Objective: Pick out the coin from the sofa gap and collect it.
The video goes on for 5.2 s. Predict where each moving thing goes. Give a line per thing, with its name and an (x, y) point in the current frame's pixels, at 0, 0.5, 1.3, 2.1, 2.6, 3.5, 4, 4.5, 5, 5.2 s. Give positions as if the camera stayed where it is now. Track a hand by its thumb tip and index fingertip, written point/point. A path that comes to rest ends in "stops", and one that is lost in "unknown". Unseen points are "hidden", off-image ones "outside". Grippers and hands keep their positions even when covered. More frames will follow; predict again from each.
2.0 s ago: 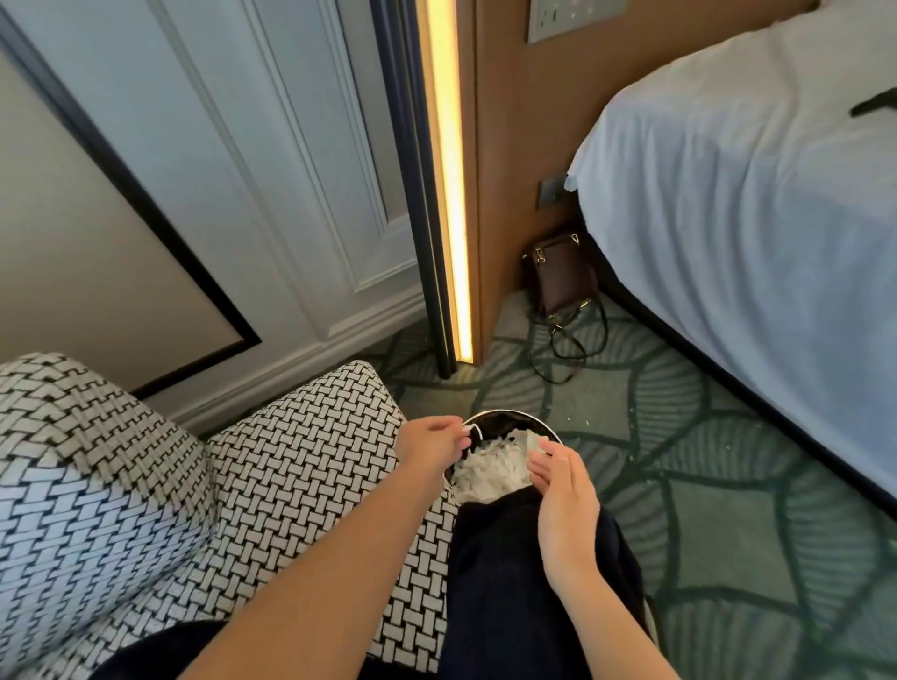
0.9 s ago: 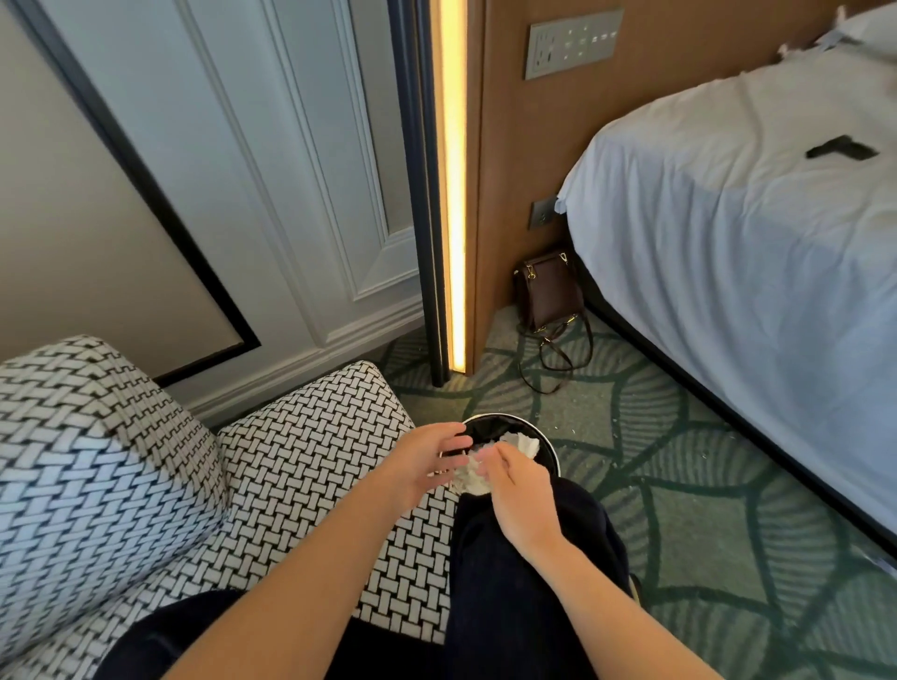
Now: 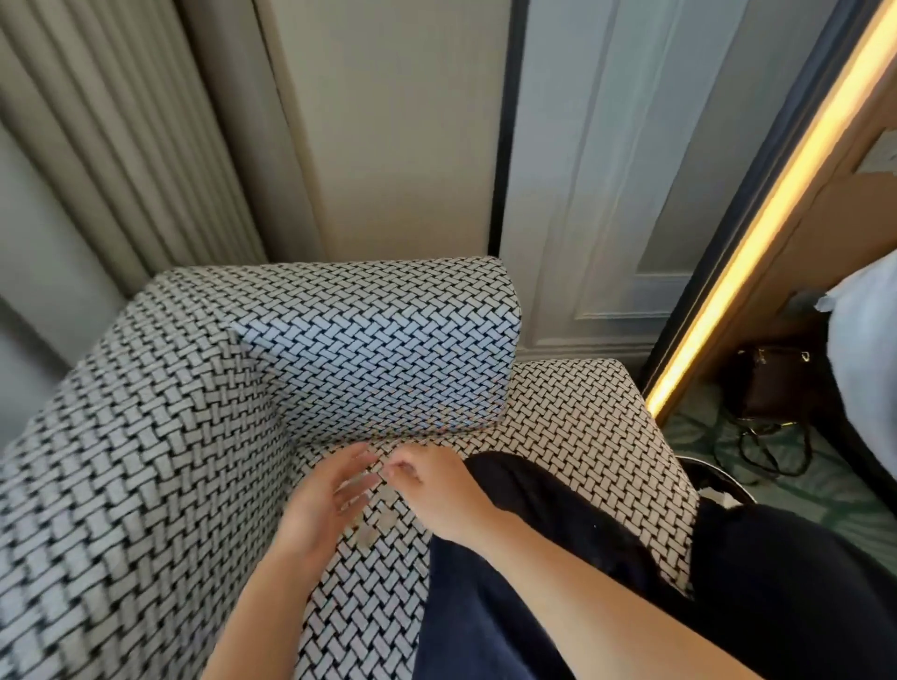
silver coin: hidden (329, 527) (326, 530) (374, 535) (379, 535) (378, 529) (375, 539) (368, 551) (373, 550) (374, 545)
silver coin: hidden hidden hidden (328, 550) (377, 531) (378, 526) (375, 535) hidden hidden hidden
silver coin: hidden (311, 517) (311, 517) (311, 517) (312, 524) (314, 536) (333, 525) (367, 547) (372, 546) (372, 541)
silver coin: hidden (330, 510) (330, 510) (330, 510) (330, 510) (330, 510) (330, 517) (330, 524) (329, 530) (328, 544)
left hand: (355, 450)/(372, 442) (295, 564)/(312, 548) (315, 547)/(322, 520) (323, 555)/(330, 552) (367, 526)/(365, 520) (315, 564)/(318, 517) (330, 514)/(326, 503) (307, 501)/(315, 479) (331, 539)/(342, 524) (329, 544)/(334, 527)
right hand: (391, 461)/(382, 471) (367, 587)/(337, 523) (352, 521)/(344, 513) (394, 473)/(337, 493) (392, 481)/(335, 500) (397, 475)/(349, 487) (392, 478)/(340, 497) (382, 485)/(327, 515) (394, 486)/(336, 516) (398, 483)/(339, 511)

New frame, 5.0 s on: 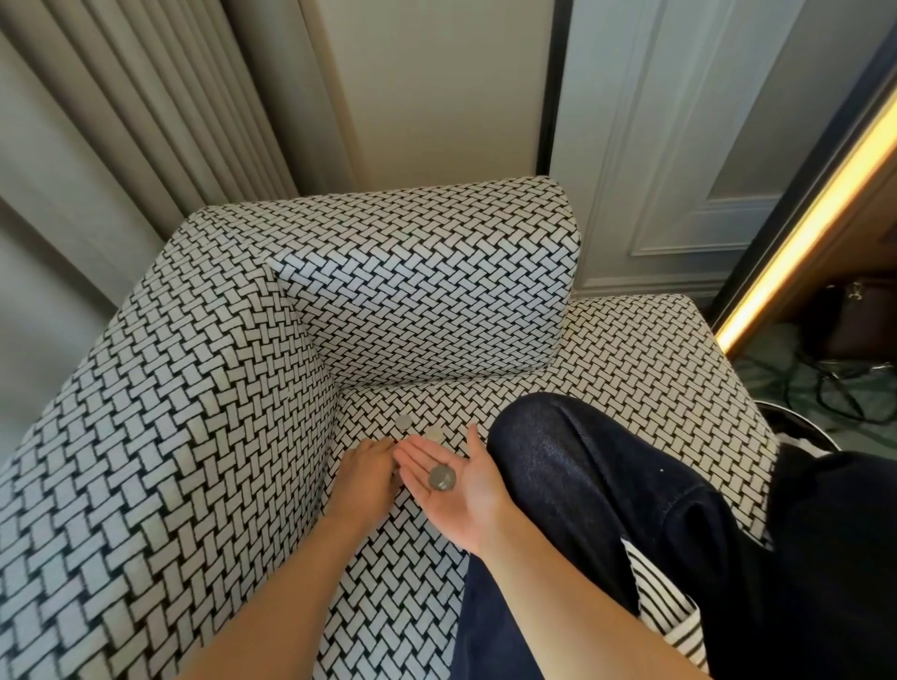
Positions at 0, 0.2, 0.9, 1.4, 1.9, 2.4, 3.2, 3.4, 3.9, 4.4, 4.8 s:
silver coin: (397, 460) (396, 472) (427, 480) (438, 512) (435, 507) (439, 511) (436, 499) hidden hidden hidden hidden
silver coin: hidden hidden hidden (433, 462) (432, 463) (433, 464) (443, 485) (435, 489) stops
silver coin: (402, 422) (402, 422) (402, 422) (402, 422) (402, 422) (402, 422) (402, 424) (402, 424) (402, 425) (390, 452) (407, 428)
left hand: (399, 468)/(408, 455) (397, 473)/(402, 457) (427, 469)/(426, 454) (409, 444)/(428, 436) (428, 459)/(440, 456) (428, 461)/(439, 449) (447, 474)/(454, 468) (441, 467)/(450, 464) (402, 450)/(412, 411) (388, 449)/(396, 437) (401, 414)/(404, 403)
right hand: (464, 420)/(405, 446) (468, 417)/(408, 441) (451, 429)/(385, 458) (438, 461)/(395, 498) (452, 454)/(404, 486) (452, 455)/(406, 486) (448, 453)/(404, 465) (444, 454)/(402, 465) (445, 457)/(397, 479) (450, 453)/(401, 480) (454, 451)/(403, 477)

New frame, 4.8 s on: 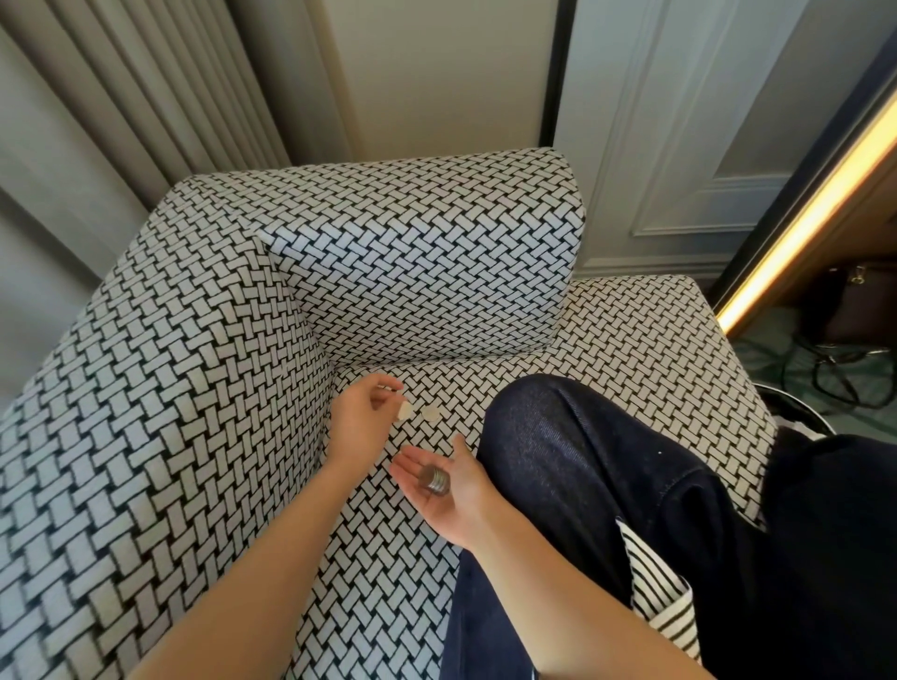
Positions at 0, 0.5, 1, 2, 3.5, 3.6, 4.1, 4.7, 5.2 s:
silver coin: hidden hidden hidden hidden (567, 372) (564, 376) (567, 384) (563, 394) (570, 392)
silver coin: (404, 409) (429, 477) (428, 480) (415, 485) hidden hidden hidden hidden hidden
silver coin: (432, 414) (431, 418) (429, 423) hidden (500, 349) (500, 353) (500, 362) (500, 375) (503, 368)
left hand: (398, 395)/(401, 384) (432, 435)/(451, 419) (434, 437)/(443, 408) (411, 438)/(411, 430) (521, 366)/(536, 327) (519, 371)/(528, 333) (522, 378)/(523, 346) (517, 388)/(536, 357) (526, 381)/(542, 346)
right hand: (451, 434)/(400, 459) (448, 435)/(401, 453) (459, 432)/(400, 456) (446, 424)/(382, 467) (613, 283)/(483, 337) (613, 287)/(480, 340) (611, 301)/(482, 349) (610, 310)/(473, 355) (615, 316)/(482, 360)

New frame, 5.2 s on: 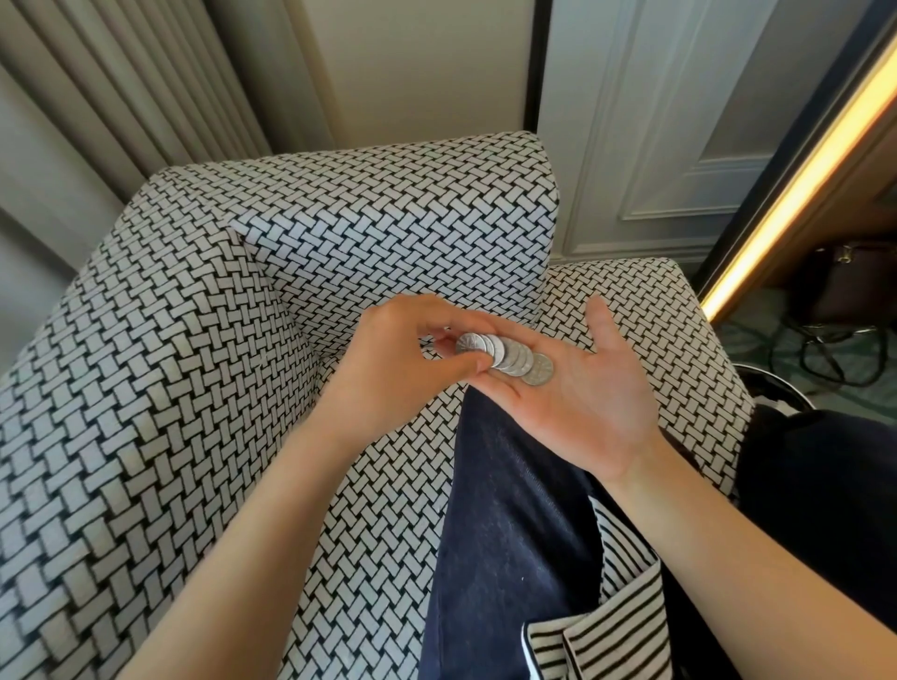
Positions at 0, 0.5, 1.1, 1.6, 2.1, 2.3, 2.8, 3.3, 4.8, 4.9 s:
silver coin: (538, 369) (537, 375) (529, 391) (526, 392) (525, 395) (527, 396) (526, 406) (538, 327) hidden hidden
silver coin: (471, 346) (464, 355) (459, 378) (457, 381) (457, 383) (458, 383) (472, 381) (494, 309) hidden hidden
left hand: (490, 358)/(504, 323) (490, 364)/(489, 353) (480, 390)/(523, 356) (478, 392)/(515, 364) (479, 393)/(505, 374) (481, 394)/(507, 374) (476, 395)/(489, 347) (487, 301)/(491, 276) (472, 154)/(445, 116) (462, 161)/(446, 128)
right hand: (581, 292)/(453, 340) (580, 299)/(458, 344) (560, 300)/(442, 356) (555, 301)/(440, 356) (556, 308)/(439, 364) (557, 311)/(440, 367) (553, 326)/(446, 370) (558, 249)/(463, 289) (471, 70)/(432, 109) (447, 91)/(425, 124)

